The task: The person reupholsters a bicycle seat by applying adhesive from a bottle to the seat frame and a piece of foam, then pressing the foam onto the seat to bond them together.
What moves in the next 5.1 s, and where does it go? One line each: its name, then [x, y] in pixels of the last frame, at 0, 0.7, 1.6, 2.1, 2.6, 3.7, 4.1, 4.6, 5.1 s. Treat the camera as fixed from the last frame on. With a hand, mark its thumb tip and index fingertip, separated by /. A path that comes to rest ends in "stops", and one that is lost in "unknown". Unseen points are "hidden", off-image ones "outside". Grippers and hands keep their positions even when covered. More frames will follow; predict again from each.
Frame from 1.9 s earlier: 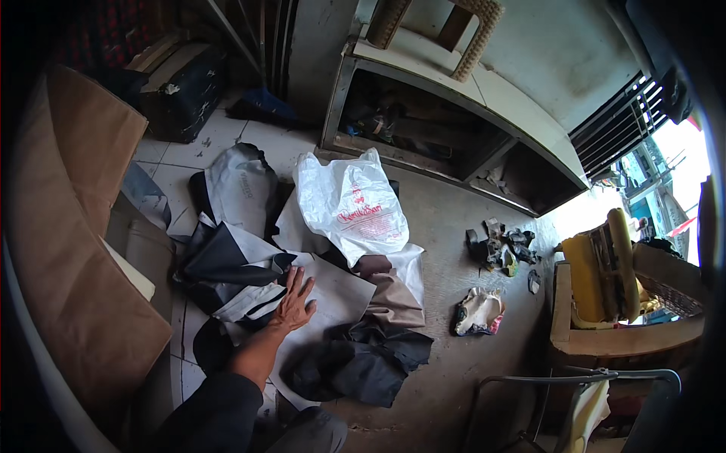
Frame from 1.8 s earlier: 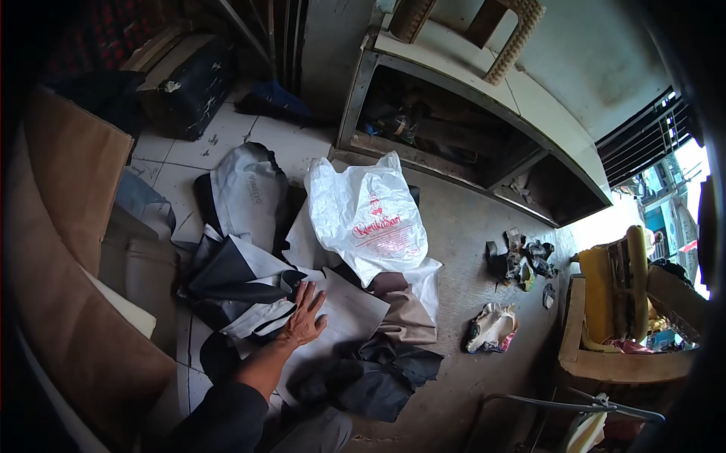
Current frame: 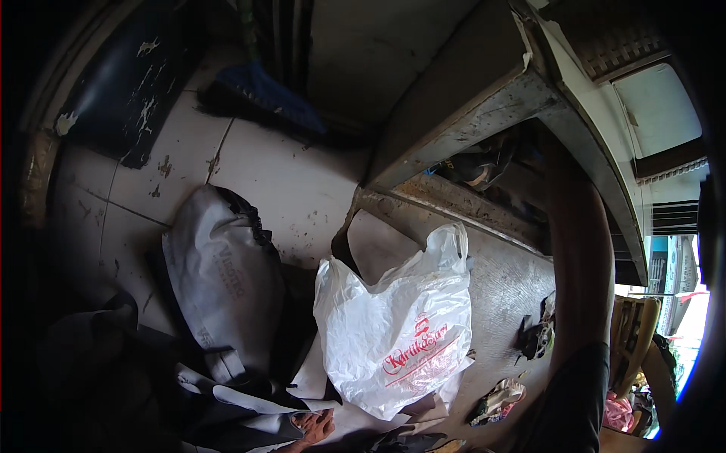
curved yellow foam piece: hidden hidden hidden hidden [489, 172] outside hidden hidden hidden
left hand: [331, 420]/[329, 409] [330, 417]/[328, 402] [331, 422]/[330, 409] [330, 421]/[328, 409] [324, 423]/[322, 410] [319, 425]/[315, 408] [315, 421]/[304, 409] [555, 249]/[550, 232] [536, 148]/[533, 135]
right hand: [513, 104]/[522, 94] [522, 171]/[549, 155] [505, 331]/[512, 315] [528, 117]/[535, 113] [528, 198]/[551, 167] [470, 420]/[482, 415] [521, 313]/[531, 310] [511, 310]/[519, 308] [506, 312]/[514, 309]

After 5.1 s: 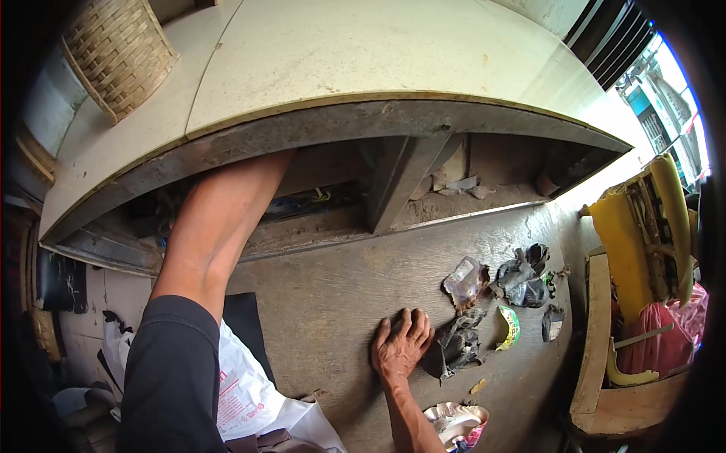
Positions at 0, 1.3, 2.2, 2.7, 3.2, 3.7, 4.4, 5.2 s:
blue foam sheet: hidden [301, 452] [297, 446] outside outside stops
left hand: [307, 116]/[300, 107] [291, 443]/[284, 443] [284, 399]/[280, 389] outside outside outside outside outside

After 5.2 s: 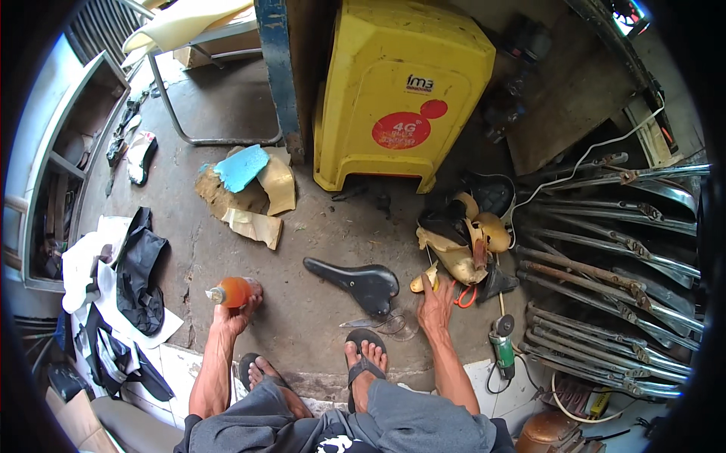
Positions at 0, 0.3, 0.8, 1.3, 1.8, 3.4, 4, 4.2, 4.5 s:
plastic bottle of amber glue: [234, 293] [233, 294] [230, 293] [230, 293] [230, 293] [273, 306] [302, 318] [310, 320] [313, 321]
beige foam strip: [253, 226] [253, 226] [253, 226] [221, 224] [321, 349] [196, 149] stops
left hand: [228, 284]/[247, 287] [231, 288]/[249, 293] [240, 237]/[239, 211] [207, 241]/[216, 231] [311, 357]/[314, 340] [286, 313]/[275, 294] [317, 329]/[307, 305] [322, 331]/[313, 307] [320, 335]/[311, 309]
right hand: [421, 292]/[425, 279] [441, 284]/[448, 278] [428, 304]/[434, 291] [404, 287]/[406, 272] [363, 340]/[358, 330] [407, 311]/[405, 304] [332, 318]/[331, 302] [326, 319]/[324, 309] [338, 312]/[332, 308]

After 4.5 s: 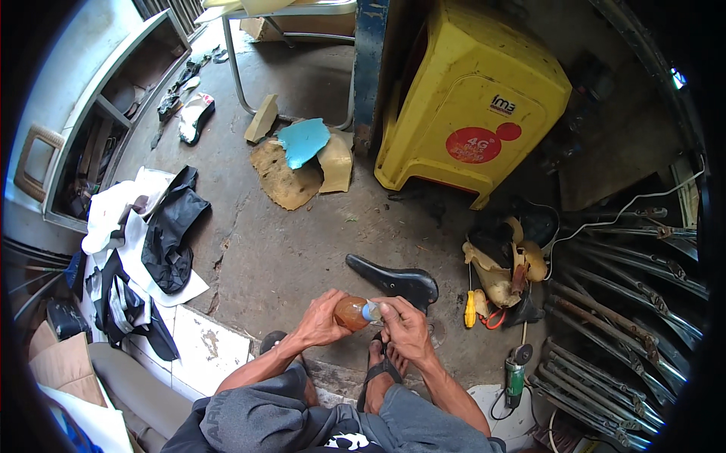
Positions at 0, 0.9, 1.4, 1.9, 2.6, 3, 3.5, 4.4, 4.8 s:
plastic bottle of amber glue: [352, 313] [345, 319] [341, 315] [322, 314] [327, 300] [329, 308] [331, 311] stops
dark metal scissors: hidden [399, 326] [387, 316] [384, 338] [460, 319] [452, 310] stops
left hand: [354, 328]/[351, 301] [340, 337]/[339, 310] [337, 333]/[337, 306] [318, 322]/[328, 302] [326, 314]/[322, 290] [325, 322]/[319, 301] [328, 323]/[322, 306] [333, 324]/[329, 307] [333, 322]/[333, 304]
right hand: [382, 309]/[376, 304] [402, 333]/[407, 331] [397, 325]/[397, 313] [392, 338]/[392, 336] [467, 327]/[470, 328] [393, 322]/[391, 307] [380, 321]/[382, 306] [383, 313]/[380, 306] [386, 315]/[381, 309]

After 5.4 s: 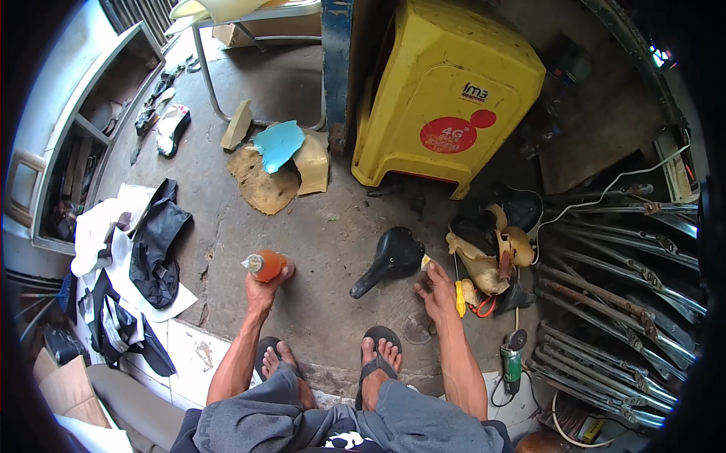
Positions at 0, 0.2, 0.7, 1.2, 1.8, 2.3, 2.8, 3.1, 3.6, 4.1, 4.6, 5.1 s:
black bicycle saddle: [392, 257] [392, 257] [391, 254] [379, 268] [376, 266] stops
plastic bottle of amber glue: [268, 266] [271, 263] [271, 265] [271, 265] [271, 265] [271, 265] [271, 265] [271, 265] [326, 292] [328, 300] [293, 274] [276, 248]
small foam applicator scrap: [427, 263] [420, 257] [426, 255] [403, 249] [348, 311] [405, 247] [345, 313] [394, 276] [379, 275] [370, 282] [383, 281] [416, 268]
left hand: [289, 267]/[277, 258] [291, 269]/[275, 254] [359, 288]/[355, 279] [354, 311]/[353, 302] [328, 283]/[358, 297] [342, 294]/[359, 297] [339, 296]/[350, 295] [300, 286]/[280, 283] [330, 298]/[314, 286] [333, 306]/[320, 296] [312, 276]/[297, 263] [298, 256]/[278, 242]
right hand: [430, 264]/[426, 259] [425, 259]/[421, 254] [431, 255]/[429, 250] [405, 250]/[406, 243] [358, 309]/[356, 304] [408, 247]/[409, 243] [358, 311]/[356, 304] [395, 282]/[394, 276] [382, 279]/[380, 271] [375, 283]/[372, 277] [390, 288]/[383, 281] [424, 270]/[418, 268]

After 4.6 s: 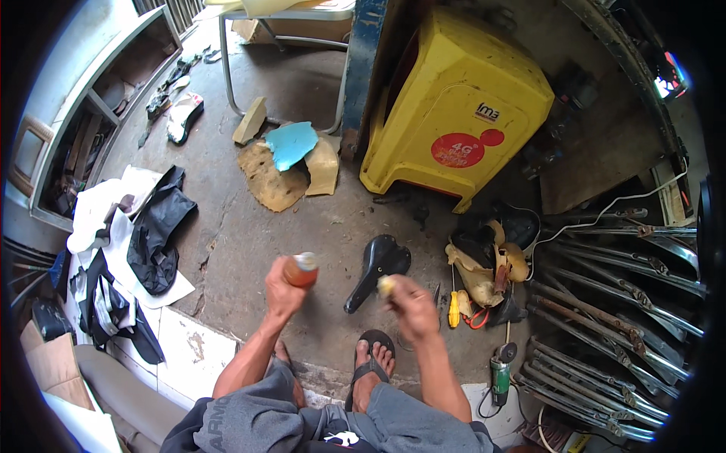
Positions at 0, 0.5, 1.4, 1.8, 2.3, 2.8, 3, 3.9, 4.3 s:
black bicycle saddle: [380, 266] [380, 266] [386, 270] [388, 283] [362, 295] [355, 295] [359, 284] [359, 260] [373, 284]
plastic bottle of amber glue: [299, 272] [284, 245] stops
small foam applicator scrap: [387, 285] [417, 277] [426, 272] [440, 261] [402, 257] [415, 271] [414, 265] [365, 285] [434, 238]
left hand: [316, 276]/[302, 263] [303, 256]/[285, 241] [373, 256]/[371, 263] [369, 272]/[374, 275] [333, 260]/[367, 265] [333, 257]/[367, 264] [331, 253]/[365, 259] [324, 249]/[355, 250] [331, 246]/[372, 253]
right hand: [393, 292]/[386, 286] [425, 279]/[419, 276] [432, 274]/[425, 269] [445, 261]/[438, 256] [411, 259]/[403, 253] [421, 270]/[411, 270] [423, 268]/[418, 260] [372, 294]/[373, 284] [443, 246]/[442, 235]

